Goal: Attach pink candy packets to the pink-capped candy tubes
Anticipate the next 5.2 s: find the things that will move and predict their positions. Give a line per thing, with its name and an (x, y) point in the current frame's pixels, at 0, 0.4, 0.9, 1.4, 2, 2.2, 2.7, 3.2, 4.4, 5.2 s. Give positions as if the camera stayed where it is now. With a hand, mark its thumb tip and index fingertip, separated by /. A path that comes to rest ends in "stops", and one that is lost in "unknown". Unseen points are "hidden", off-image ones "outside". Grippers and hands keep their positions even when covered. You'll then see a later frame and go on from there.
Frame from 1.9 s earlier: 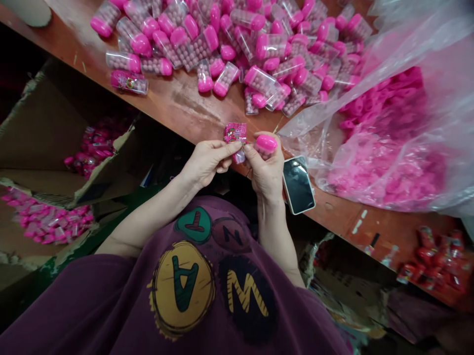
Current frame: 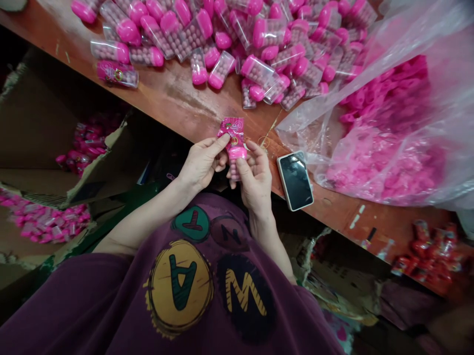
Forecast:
pink-capped candy tube: (237, 164) (243, 161) (237, 159) (235, 158) (223, 147) (217, 144) (155, 85) stops
pink printed packet sleeve: (230, 140) (230, 139) (221, 136) (229, 139) (221, 143) (216, 141) (154, 85) stops
pink-capped candy tube: hidden hidden hidden hidden hidden hidden hidden hidden (275, 149) (263, 160)
pink printed packet sleeve: hidden hidden hidden hidden hidden hidden hidden hidden (240, 140) (237, 154)
left hand: (234, 128)/(227, 149) (246, 143)/(237, 158) (246, 139)/(236, 156) (244, 144)/(233, 161) (234, 150)/(227, 166) (227, 144)/(221, 164) (179, 93)/(201, 120) (196, 121)/(205, 134) (239, 154)/(242, 148) (236, 155)/(230, 151)
right hand: (238, 156)/(245, 142) (234, 159)/(250, 141) (233, 163)/(245, 149) (238, 158)/(245, 148) (224, 160)/(230, 150) (218, 155)/(225, 147) (173, 66)/(165, 66) (175, 40)/(174, 40) (261, 147)/(261, 147) (240, 160)/(247, 158)

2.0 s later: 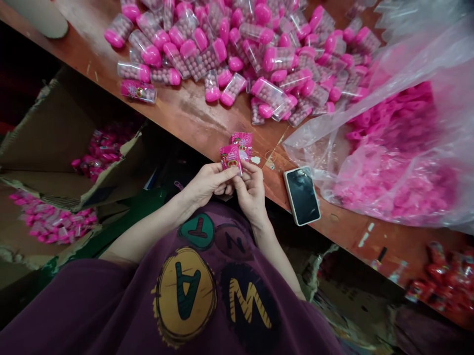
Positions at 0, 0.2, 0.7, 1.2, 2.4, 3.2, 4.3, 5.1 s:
pink-capped candy tube: (232, 162) (226, 159) (172, 103) stops
pink printed packet sleeve: (230, 158) (225, 156) (171, 103) stops
pink-capped candy tube: hidden hidden hidden hidden (282, 167) (270, 175) (266, 173) (246, 178)
pink printed packet sleeve: hidden hidden hidden hidden (249, 156) (245, 169) (243, 177) (230, 159)
left hand: (243, 166)/(235, 180) (236, 160)/(229, 178) (194, 111)/(212, 136) (207, 136)/(215, 148) (248, 170)/(251, 164) (245, 171)/(238, 166) (246, 170)/(236, 181) (231, 148)/(225, 164)
right hand: (233, 175)/(239, 165) (227, 170)/(233, 161) (190, 88)/(183, 88) (193, 67)/(192, 65) (269, 165)/(269, 164) (248, 175)/(255, 173) (248, 169)/(256, 170) (246, 180)/(251, 167)

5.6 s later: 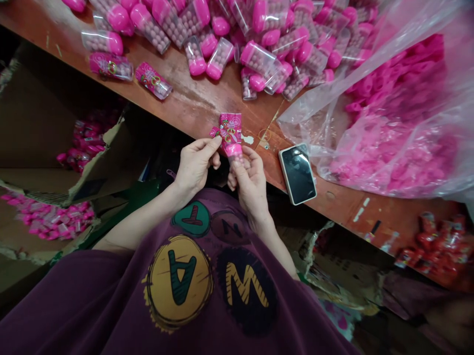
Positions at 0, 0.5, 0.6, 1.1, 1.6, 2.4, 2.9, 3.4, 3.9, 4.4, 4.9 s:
pink-capped candy tube: (236, 159) (234, 161) (234, 159) (233, 151) (230, 149) (191, 94) stops
pink printed packet sleeve: (225, 137) (217, 137) (220, 136) (231, 146) (230, 145) (191, 94) stops
pink-capped candy tube: (103, 42) (103, 42) (103, 42) (103, 42) (103, 42) (103, 42) (109, 36) (215, 127) (236, 158) (250, 165) (265, 156)
left hand: (225, 134)/(220, 147) (235, 140)/(227, 156) (236, 142)/(228, 160) (242, 156)/(233, 168) (242, 155)/(233, 168) (197, 100)/(187, 81) (124, 44)/(107, 31) (209, 109)/(203, 119) (254, 160)/(243, 165) (229, 149)/(236, 146) (229, 145)/(238, 139)
right hand: (236, 157)/(243, 149) (228, 161)/(239, 144) (227, 165)/(241, 143) (234, 161)/(241, 137) (229, 162)/(234, 143) (211, 136)/(207, 123) (200, 145)/(194, 141) (216, 143)/(220, 117) (253, 156)/(243, 144) (247, 169)/(246, 162) (251, 150)/(254, 147)

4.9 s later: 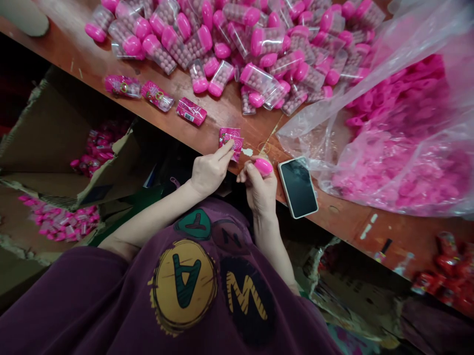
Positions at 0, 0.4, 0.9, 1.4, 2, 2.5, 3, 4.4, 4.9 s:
pink-capped candy tube: (261, 169) (266, 154) (257, 144) (245, 146) (257, 154) (257, 163) (245, 165) (238, 167) (232, 168)
pink printed packet sleeve: (230, 143) (239, 147) (231, 141) (204, 133) (228, 158) (226, 148) (225, 148) (225, 145) (223, 143)
left hand: (228, 157)/(237, 151) (230, 158)/(235, 144) (233, 144)/(224, 151) (213, 132)/(200, 145) (240, 147)/(223, 160) (226, 133)/(212, 151) (228, 136)/(219, 156) (240, 157)/(235, 170) (237, 154)/(226, 166)
right hand: (247, 163)/(251, 159) (245, 149)/(255, 143) (235, 144)/(246, 135) (238, 145)/(238, 142) (236, 148)/(246, 142) (253, 150)/(252, 155) (238, 160)/(247, 152) (233, 167)/(240, 153) (236, 170)/(240, 158)

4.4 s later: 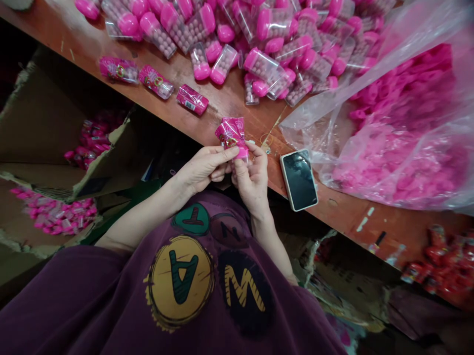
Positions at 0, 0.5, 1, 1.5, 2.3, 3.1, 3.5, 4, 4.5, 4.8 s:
pink-capped candy tube: (241, 158) (235, 159) (233, 155) (229, 150) (185, 109) (180, 105) stops
pink printed packet sleeve: (229, 134) (226, 133) (225, 132) (227, 141) (185, 109) (179, 104) stops
pink-capped candy tube: hidden hidden hidden hidden hidden (263, 44) (277, 159) (257, 160) (252, 147) (252, 144)
left hand: (244, 147)/(238, 161) (241, 144)/(229, 157) (239, 143)/(229, 159) (238, 147)/(227, 162) (191, 106)/(200, 129) (217, 141)/(218, 146) (229, 149)/(236, 145) (232, 146)/(237, 145) (231, 146)/(236, 143) (232, 145)/(234, 144)
right hand: (237, 157)/(243, 144) (240, 161)/(243, 149) (237, 157)/(241, 148) (231, 158)/(239, 147) (224, 107)/(226, 99) (258, 44)/(258, 45) (291, 146)/(279, 153) (261, 139)/(260, 146) (241, 124)/(254, 125) (239, 132)/(250, 124)

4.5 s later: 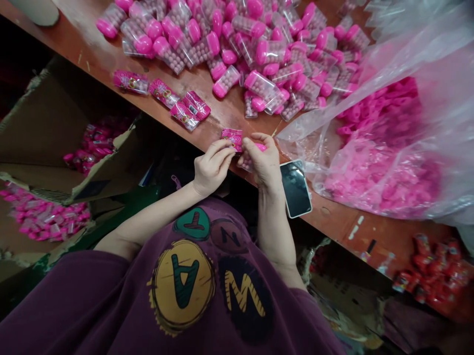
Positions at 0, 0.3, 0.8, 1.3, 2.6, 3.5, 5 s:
pink-capped candy tube: (251, 156) (251, 153) (250, 150) (268, 157) hidden (220, 165) (250, 175)
pink printed packet sleeve: (233, 140) (236, 144) (235, 144) (244, 152) (202, 115) (198, 166) (232, 139)
left hand: (232, 154)/(236, 152) (233, 154)/(234, 152) (233, 153)/(234, 147) (252, 145)/(245, 153) (200, 100)/(193, 120) (203, 159)/(195, 175) (227, 120)/(221, 131)
right hand: (242, 135)/(253, 136) (239, 142)/(249, 135) (243, 143)/(248, 128) (253, 149)/(269, 132) unknown

